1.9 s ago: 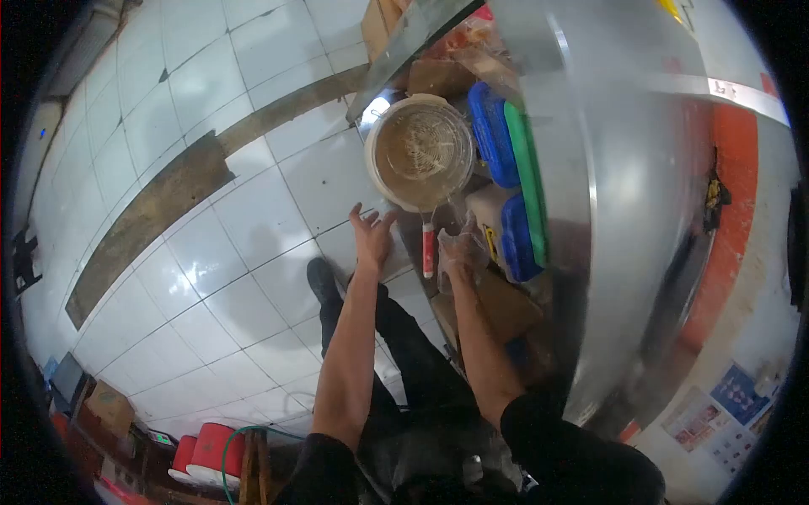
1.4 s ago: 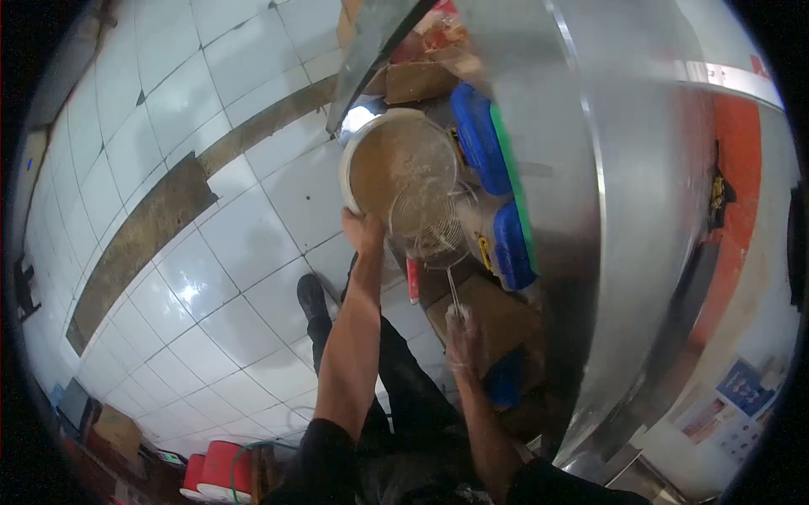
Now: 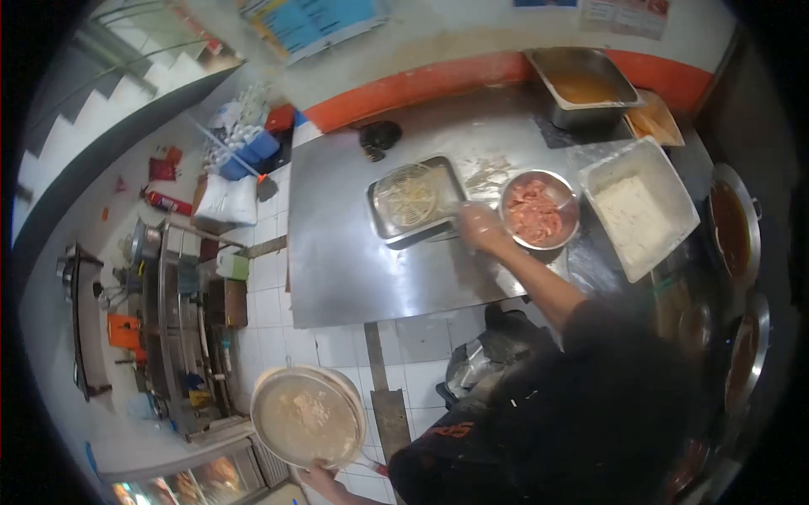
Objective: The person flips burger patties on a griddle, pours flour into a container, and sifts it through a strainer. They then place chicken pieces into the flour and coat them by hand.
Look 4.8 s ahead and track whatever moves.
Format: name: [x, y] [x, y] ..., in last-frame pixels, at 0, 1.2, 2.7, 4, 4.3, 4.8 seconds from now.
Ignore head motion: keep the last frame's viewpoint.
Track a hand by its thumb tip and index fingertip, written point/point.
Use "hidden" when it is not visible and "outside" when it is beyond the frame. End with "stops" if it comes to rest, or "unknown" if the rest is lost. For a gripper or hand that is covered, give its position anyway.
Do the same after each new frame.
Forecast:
cream plastic bucket: [311, 414] [412, 275] stops
round sieve with red handle: [307, 419] [402, 272] stops
deep steel flour pan: [638, 206] [660, 164] [314, 203] [302, 186] [273, 189] [326, 178]
left hand: [322, 462]/[309, 453] [347, 295]/[334, 291] [312, 283]/[325, 276] [292, 266]/[300, 254] [280, 270]/[289, 258] [273, 251]/[283, 239]
right hand: [459, 225]/[462, 216] [714, 185]/[721, 178] [363, 265]/[332, 265] [400, 275]/[398, 267] [354, 326]/[345, 337] [411, 234]/[403, 225]

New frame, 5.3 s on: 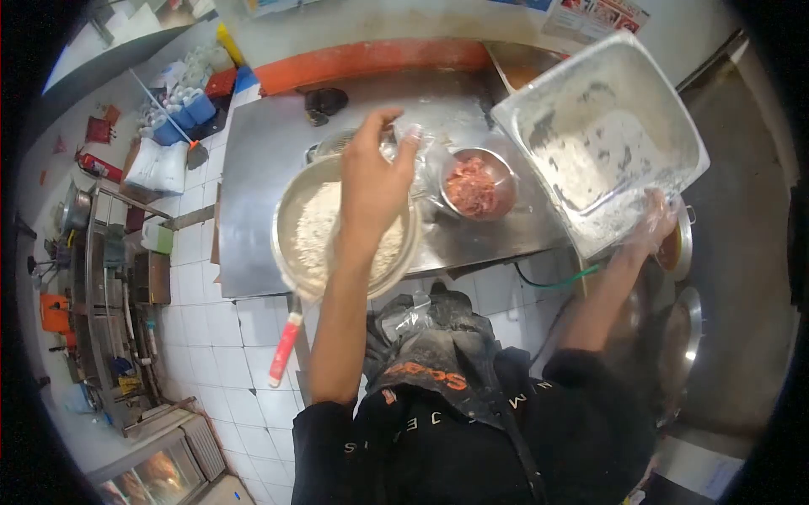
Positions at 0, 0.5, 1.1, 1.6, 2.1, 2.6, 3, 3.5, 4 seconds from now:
deep steel flour pan: [600, 141] [601, 188] [580, 171] [580, 171] [580, 171] [580, 171] [580, 171] [580, 170] [580, 186]
clear plastic bag: [423, 154] [412, 157] [408, 169] [479, 179] [509, 236] [451, 326] hidden hidden hidden
clear plastic bag: hidden [533, 214] [533, 214] [516, 204] [529, 227] hidden hidden hidden hidden
left hand: [417, 136]/[400, 118] [441, 180]/[412, 167] [418, 186]/[410, 180] [477, 204]/[465, 187] [505, 255]/[501, 241] [444, 341]/[448, 333] [423, 340]/[422, 336] [449, 310]/[437, 319] [355, 326]/[361, 328]
right hand: [652, 189]/[665, 184] [624, 219]/[622, 217] [591, 226]/[580, 226] [527, 211]/[531, 210] [531, 263]/[532, 250] [518, 299]/[514, 291] [534, 251]/[534, 239] [569, 209]/[569, 203] [532, 185]/[536, 173]

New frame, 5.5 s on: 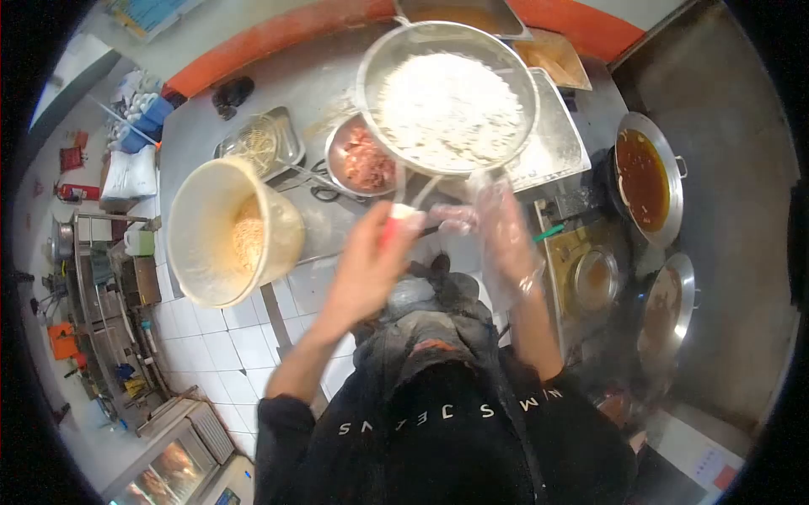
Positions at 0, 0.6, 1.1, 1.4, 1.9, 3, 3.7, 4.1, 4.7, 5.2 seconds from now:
round sieve with red handle: [447, 98] [521, 135] [517, 149] [527, 151] [512, 131] [518, 112] [520, 115] [520, 119] [526, 117] [520, 115]
deep steel flour pan: [546, 136] [464, 148] [472, 137] [477, 153] [494, 149] [508, 134] stops
left hand: [416, 221]/[411, 221] [473, 183]/[445, 154] [459, 87]/[469, 69] [470, 55]/[462, 49] [465, 95]/[453, 91] [454, 100]/[446, 95] [458, 100]/[447, 93] [455, 102]/[446, 94] [456, 85]/[442, 70] [466, 108]/[454, 94]
right hand: [480, 190]/[472, 168] [565, 165]/[555, 162] [564, 190]/[583, 181] [567, 188]/[581, 178] [549, 168]/[556, 164] [552, 144]/[544, 146] [557, 142]/[550, 141] [555, 150]/[564, 150] [565, 148]/[575, 144] [552, 155]/[554, 152]

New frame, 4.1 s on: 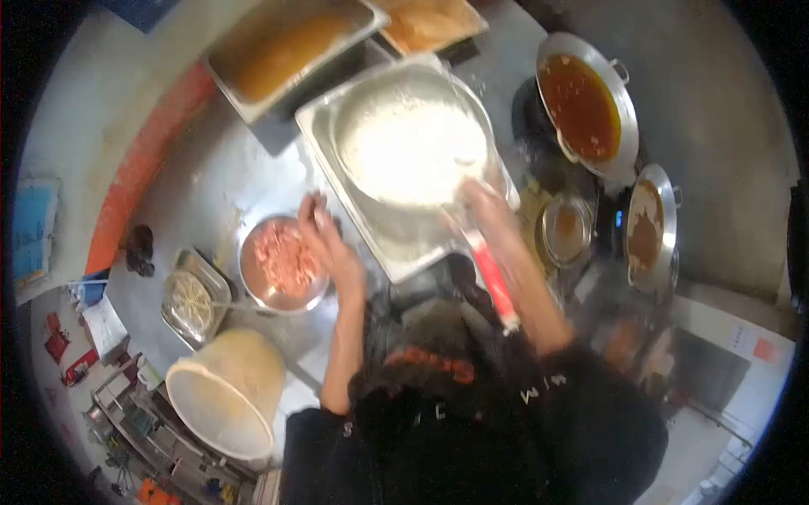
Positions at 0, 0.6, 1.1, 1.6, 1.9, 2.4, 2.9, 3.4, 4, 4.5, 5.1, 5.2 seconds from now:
round sieve with red handle: [413, 139] [421, 141] [416, 140] [417, 163] [419, 153] [408, 143] [424, 164] [428, 164] [423, 169] [417, 152] [416, 177] [403, 151]
left hand: [321, 215]/[309, 196] [306, 216]/[282, 199] [336, 217]/[316, 201] [331, 220]/[315, 205] [326, 225]/[311, 213] [335, 230]/[320, 214] [340, 235]/[340, 231] [310, 221]/[307, 215] [327, 226]/[324, 222] [328, 228]/[323, 222] [331, 246]/[322, 236] [336, 245]/[326, 235]
right hand: [467, 193]/[479, 169] [477, 200]/[490, 167] [465, 206]/[467, 183] [460, 201]/[451, 190] [463, 203]/[484, 174] [470, 212]/[465, 202] [475, 194]/[476, 172] [473, 198]/[489, 172] [471, 197]/[473, 181] [470, 193]/[475, 173] [464, 204]/[468, 178] [462, 203]/[474, 182]

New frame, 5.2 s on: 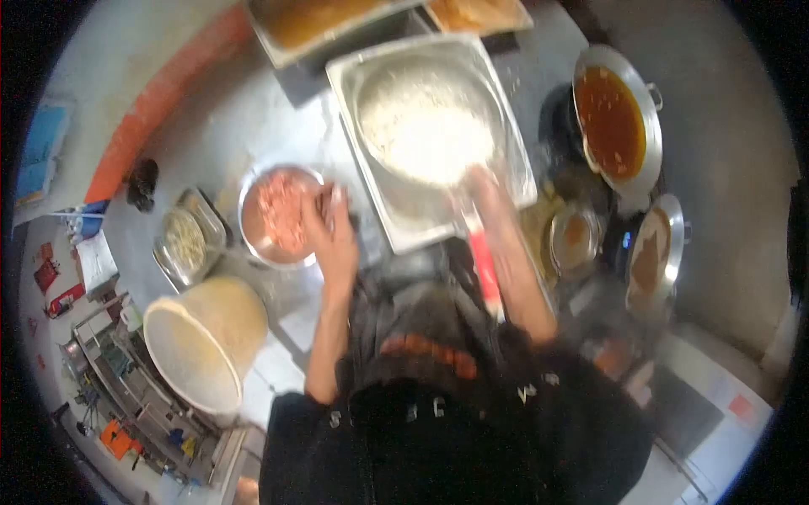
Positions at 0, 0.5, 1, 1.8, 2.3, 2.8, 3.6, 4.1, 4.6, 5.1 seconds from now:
round sieve with red handle: [429, 120] [424, 114] [440, 136] [439, 104] [445, 117] [448, 142] [449, 102] [436, 128] [460, 138] [427, 117]
left hand: [344, 198]/[335, 187] [359, 202]/[349, 192] [354, 201]/[344, 189] [349, 208]/[340, 197] [349, 187]/[347, 178] [336, 189]/[332, 181] [437, 225]/[437, 214] [441, 226]/[442, 233] [447, 235]/[447, 243] [435, 214]/[437, 227]
right hand: [479, 182]/[494, 166] [472, 184]/[483, 167] [478, 170]/[483, 153] [481, 188]/[492, 170] [482, 178]/[485, 162] [487, 177]/[493, 159] [459, 160]/[455, 155] [461, 154]/[479, 122] [443, 158]/[431, 129] [497, 146]/[509, 116]

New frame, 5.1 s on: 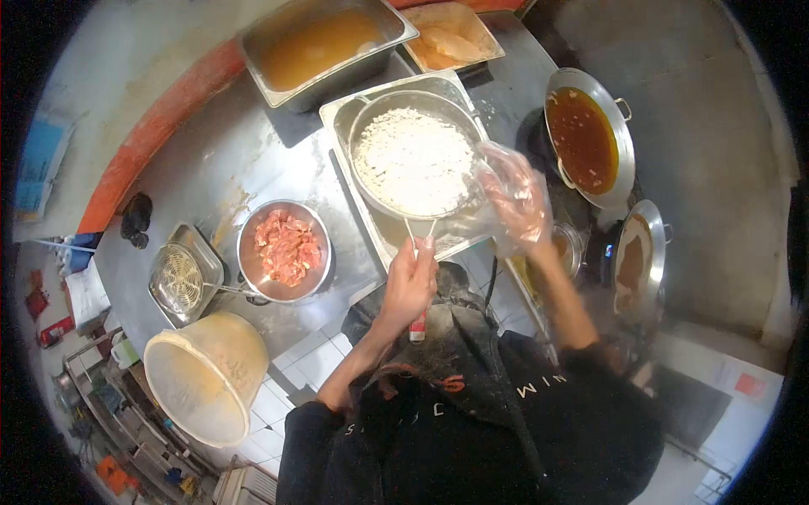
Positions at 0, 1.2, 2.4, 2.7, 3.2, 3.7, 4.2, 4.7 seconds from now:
cream plastic bucket: [205, 377] [205, 377] [205, 377] [207, 383] [200, 385] [211, 413] [258, 466] [289, 379]
round sieve with red handle: [417, 154] [438, 175] [193, 347] [173, 455] [175, 452] [205, 433] [250, 477] [284, 375]
left hand: [429, 242]/[431, 254] [364, 265]/[371, 258] [278, 442]/[277, 427] [229, 456]/[226, 438] [210, 461]/[216, 454] [215, 483]/[216, 467] [264, 500]/[265, 495] [287, 401]/[287, 403]
right hand: [482, 176]/[490, 148] [475, 204]/[455, 200] [294, 359]/[278, 326] [218, 444]/[172, 434] [220, 451]/[181, 461] [234, 449]/[247, 437] [264, 470]/[279, 461] [313, 358]/[312, 347]

